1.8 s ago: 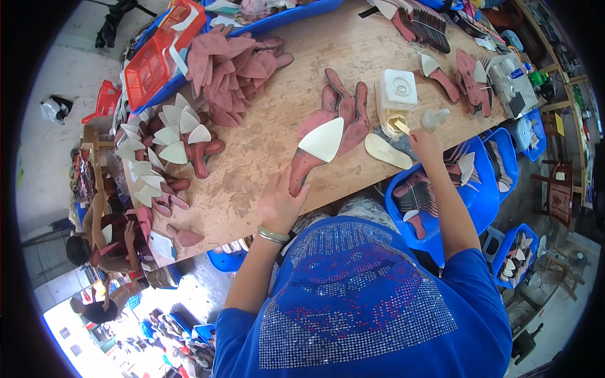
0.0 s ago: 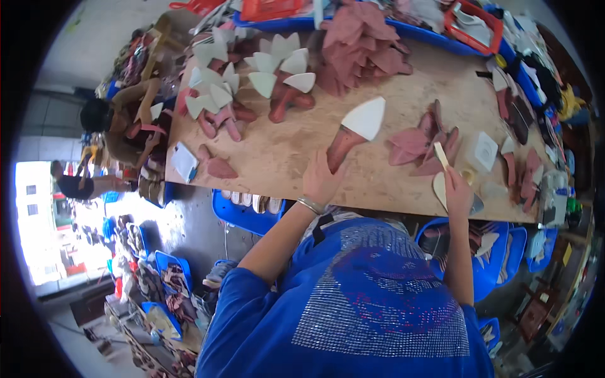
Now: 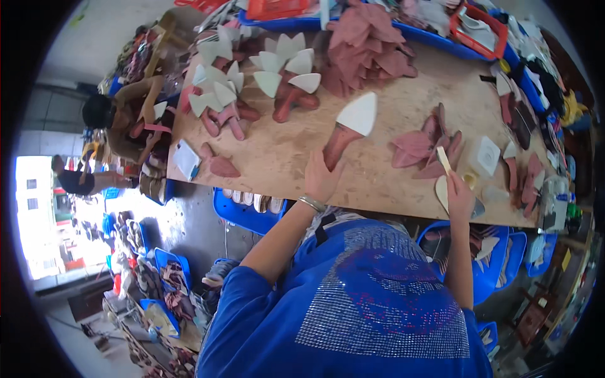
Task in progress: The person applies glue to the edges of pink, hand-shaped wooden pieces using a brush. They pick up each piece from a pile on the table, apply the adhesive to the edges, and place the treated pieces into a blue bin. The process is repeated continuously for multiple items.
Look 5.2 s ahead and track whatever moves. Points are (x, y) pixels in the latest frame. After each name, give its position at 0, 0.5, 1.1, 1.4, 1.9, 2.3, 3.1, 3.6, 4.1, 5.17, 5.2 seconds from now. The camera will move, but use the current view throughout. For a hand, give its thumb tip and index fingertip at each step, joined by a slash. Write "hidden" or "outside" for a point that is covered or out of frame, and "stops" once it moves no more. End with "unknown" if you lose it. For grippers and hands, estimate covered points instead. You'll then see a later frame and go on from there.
cream-handled glue brush: (445, 163) (447, 172) (447, 173) (448, 172) (450, 174) (447, 174) (445, 173) (434, 151) (426, 132) (316, 71) (316, 71)
pink insole with white toe: (348, 130) (276, 98) (284, 100) (283, 101) (287, 103) (282, 100) (286, 101) stops
left hand: (343, 162)/(323, 142) (301, 112)/(285, 122) (309, 105)/(302, 117) (309, 103)/(300, 118) (312, 104)/(301, 117) (305, 110)/(293, 121) (308, 110)/(299, 119) (313, 113)/(301, 122) (311, 109)/(301, 120) (314, 118)/(304, 127) (315, 118)/(305, 127)
right hand: (448, 177)/(451, 171) (451, 187)/(454, 182) (451, 188)/(454, 185) (453, 187)/(455, 184) (455, 189)/(457, 185) (451, 189)/(454, 185) (449, 188)/(452, 184) (440, 167)/(442, 161) (424, 147)/(427, 141) (321, 84)/(327, 78) (321, 84)/(327, 78)

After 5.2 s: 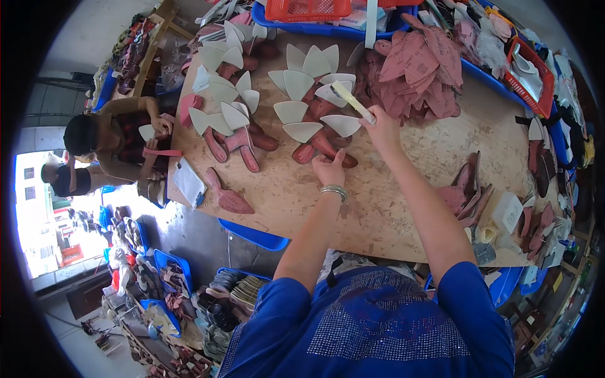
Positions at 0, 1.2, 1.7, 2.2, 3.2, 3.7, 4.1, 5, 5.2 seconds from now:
cream-handled glue brush: (354, 102) (476, 229) (499, 242) (501, 280) (501, 258) (488, 236) (486, 244) (496, 214) (481, 227)
pink insole with white toe: hidden hidden hidden hidden (421, 210) (433, 240) (447, 245) (448, 244) (436, 234)
left hand: (342, 150)/(329, 157) (343, 158)/(329, 163) (404, 82)/(407, 64) (418, 35)/(459, 50) (421, 179)/(433, 199) (436, 238)/(438, 235) (445, 252)/(447, 246) (445, 255)/(450, 242) (440, 246)/(433, 224)
right hand: (360, 120)/(367, 113) (459, 246)/(465, 244) (490, 261)/(483, 257) (490, 295)/(485, 288) (496, 273)/(497, 269) (488, 243)/(488, 245) (485, 256)/(485, 258) (492, 232)/(496, 224) (481, 247)/(486, 240)

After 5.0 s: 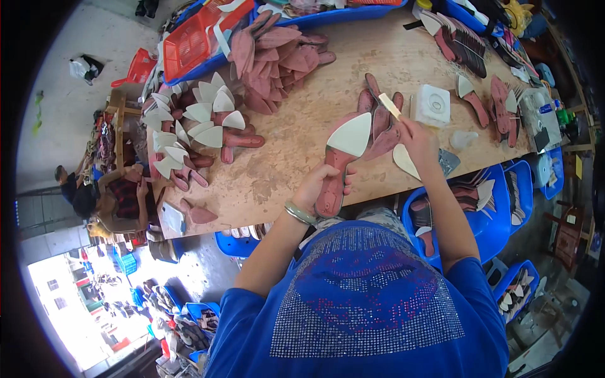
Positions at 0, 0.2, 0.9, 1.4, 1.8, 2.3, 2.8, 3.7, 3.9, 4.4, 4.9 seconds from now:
cream-handled glue brush: (392, 109) (363, 126) (438, 149) (431, 144) (376, 167) (362, 137) (322, 161) (312, 161) (313, 170) (365, 160) (368, 159)
pink insole with white toe: (340, 159) (326, 158) (337, 158) (352, 160) (341, 156) (328, 168) (310, 177) (268, 168) (252, 156) (241, 141) (235, 139)
left hand: (336, 168)/(349, 158) (330, 164)/(328, 152) (332, 190)/(313, 162) (342, 192)/(328, 164) (336, 187)/(322, 160) (321, 195)/(310, 172) (311, 200)/(300, 178) (294, 191)/(274, 173) (268, 176)/(258, 170) (239, 149)/(239, 145) (241, 150)/(241, 145)
right hand: (401, 127)/(401, 118) (381, 144)/(382, 134) (446, 159)/(447, 156) (439, 153)/(440, 156) (394, 183)/(394, 174) (381, 156)/(380, 148) (344, 176)/(346, 172) (335, 170)/(331, 161) (337, 180)/(333, 174) (383, 175)/(382, 166) (385, 177)/(384, 169)

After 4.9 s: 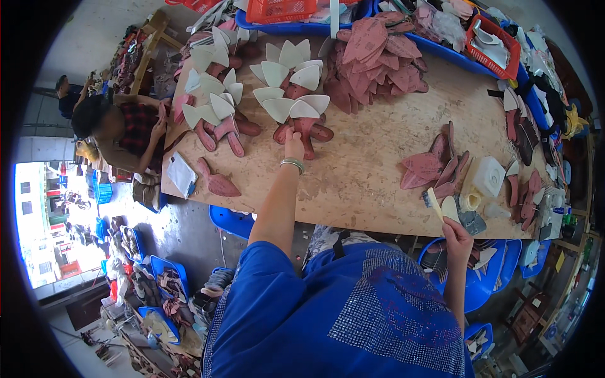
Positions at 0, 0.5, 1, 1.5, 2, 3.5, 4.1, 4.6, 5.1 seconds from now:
cream-handled glue brush: (436, 205) (435, 205) (433, 205) (435, 207) (487, 220) (479, 262) (466, 209) (474, 205) (467, 221)
pink insole with white toe: (303, 121) (303, 120) (303, 128) (300, 129) (304, 133) stops
pink insole with white toe: (455, 178) (455, 178) (455, 178) (455, 178) (455, 178) (448, 177) (429, 189) (429, 195) (438, 199)
left hand: (297, 133)/(298, 127) (295, 134)/(294, 128) (293, 138)/(289, 133) (288, 140)/(282, 135) (396, 174)/(400, 164) (444, 166)/(458, 167) (426, 206)/(423, 209) (424, 219)/(422, 211) (434, 220)/(431, 214)
right hand: (445, 227)/(445, 219) (443, 227)/(445, 219) (442, 227)/(443, 219) (443, 227)/(444, 220) (486, 236)/(485, 228) (476, 277)/(475, 271) (467, 230)/(469, 224) (476, 214)/(475, 214) (469, 232)/(469, 232)

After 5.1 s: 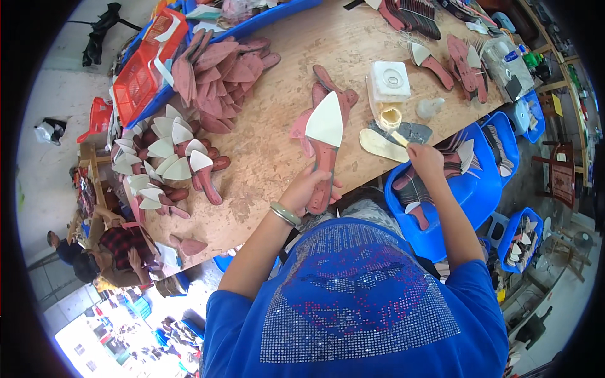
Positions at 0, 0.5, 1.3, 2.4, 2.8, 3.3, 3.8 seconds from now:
cream-handled glue brush: (400, 139) (348, 118) (401, 122) (362, 122) (354, 124) (307, 158) (328, 136)
pink insole with white toe: (324, 149) (321, 159) (305, 145) (296, 155) (287, 164) (289, 170) (290, 172)
left hand: (329, 173)/(332, 166) (323, 176)/(331, 182) (305, 182)/(278, 160) (292, 183)/(271, 167) (284, 193)/(264, 176) (288, 190)/(269, 175) (284, 194)/(265, 180)
right hand: (409, 148)/(411, 148) (362, 138)/(359, 131) (413, 129)/(413, 129) (379, 134)/(378, 127) (374, 140)/(372, 132) (339, 173)/(335, 166) (350, 153)/(350, 148)

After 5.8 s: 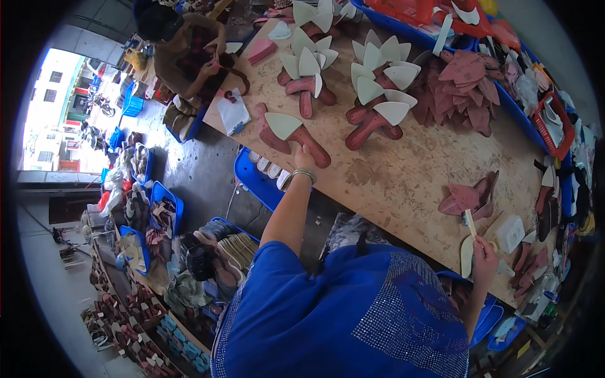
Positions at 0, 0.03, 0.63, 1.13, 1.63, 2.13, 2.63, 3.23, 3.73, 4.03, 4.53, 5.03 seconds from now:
cream-handled glue brush: (471, 226) (469, 224) (469, 218) (473, 225) (486, 270) (454, 305) (483, 276) (489, 251) (481, 245) (506, 241) (505, 243) (490, 243)
pink insole with white toe: (298, 136) (293, 136) (307, 137) (318, 146) (334, 151) stops
pink insole with white toe: (489, 197) (489, 197) (489, 197) (489, 197) (489, 197) (478, 199) (482, 199) (477, 208) (479, 233) (477, 237) (470, 210) (465, 206)
left hand: (305, 145)/(308, 146) (301, 144)/(303, 146) (310, 149)/(309, 148) (303, 157)/(298, 148) (453, 206)/(469, 194) (485, 188)/(493, 191) (480, 181)/(482, 176) (465, 224)/(458, 231) (467, 248)/(460, 258) (465, 249)/(456, 262) (449, 224)/(438, 210) (442, 216)/(446, 191)
right hand: (476, 244)/(477, 239) (475, 242)/(476, 237) (475, 237)/(476, 232) (476, 245)/(478, 240) (480, 289)/(482, 285) (446, 319)/(448, 317) (476, 289)/(478, 286) (487, 261)/(485, 263) (477, 264)/(480, 260) (497, 256)/(501, 253) (499, 262)/(502, 257) (486, 264)/(489, 260)

